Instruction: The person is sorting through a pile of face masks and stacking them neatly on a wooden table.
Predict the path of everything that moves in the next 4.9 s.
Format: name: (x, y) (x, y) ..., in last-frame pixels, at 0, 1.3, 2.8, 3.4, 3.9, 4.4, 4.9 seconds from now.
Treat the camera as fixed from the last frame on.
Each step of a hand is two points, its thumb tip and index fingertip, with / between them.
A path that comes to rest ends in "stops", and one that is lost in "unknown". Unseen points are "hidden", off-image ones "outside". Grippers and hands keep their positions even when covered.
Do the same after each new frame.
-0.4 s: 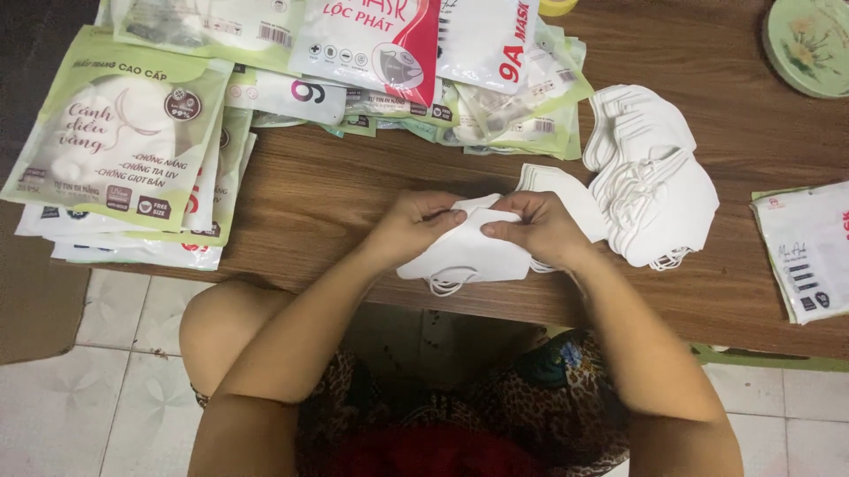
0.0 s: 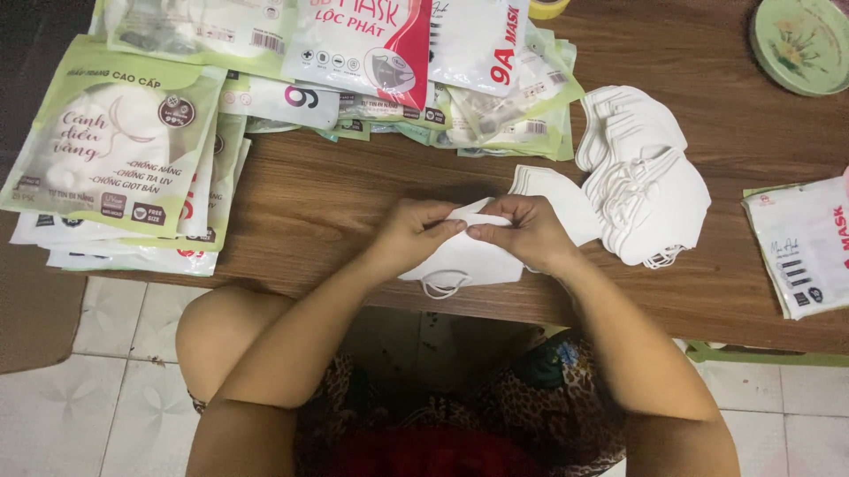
thin stack of white face masks: (464, 252) (440, 208) (433, 201) (432, 197) (429, 197) stops
thick stack of white face masks: (653, 204) (678, 181) (647, 163) (601, 181) (698, 159) (635, 201) (550, 240)
left hand: (463, 223)/(467, 211) (429, 186)/(438, 175) (420, 179)/(430, 170) (416, 176)/(426, 172) (412, 174)/(421, 163) (411, 174)/(420, 165) (405, 170)/(410, 164)
right hand: (469, 231)/(474, 222) (731, 176)/(770, 132) (677, 191)/(692, 163) (610, 205)/(618, 171) (732, 197)/(752, 162) (694, 206)/(701, 204) (565, 224)/(563, 216)

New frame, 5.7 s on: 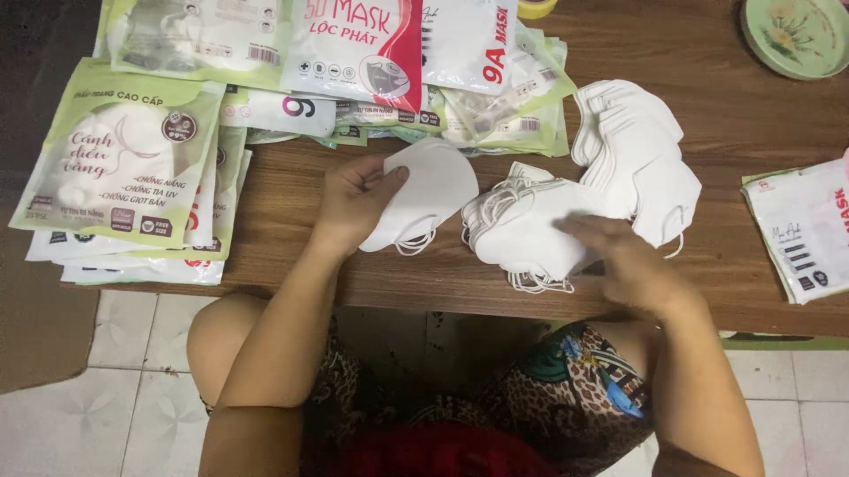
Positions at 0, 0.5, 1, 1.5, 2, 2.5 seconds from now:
thick stack of white face masks: (537, 233) (541, 231) (525, 230) (571, 196) (544, 238) (543, 238)
right hand: (599, 277)/(555, 226) (575, 263)/(565, 214) (545, 240)/(571, 206) (629, 192)/(629, 169) (594, 236)/(575, 229) (603, 257)/(587, 236)

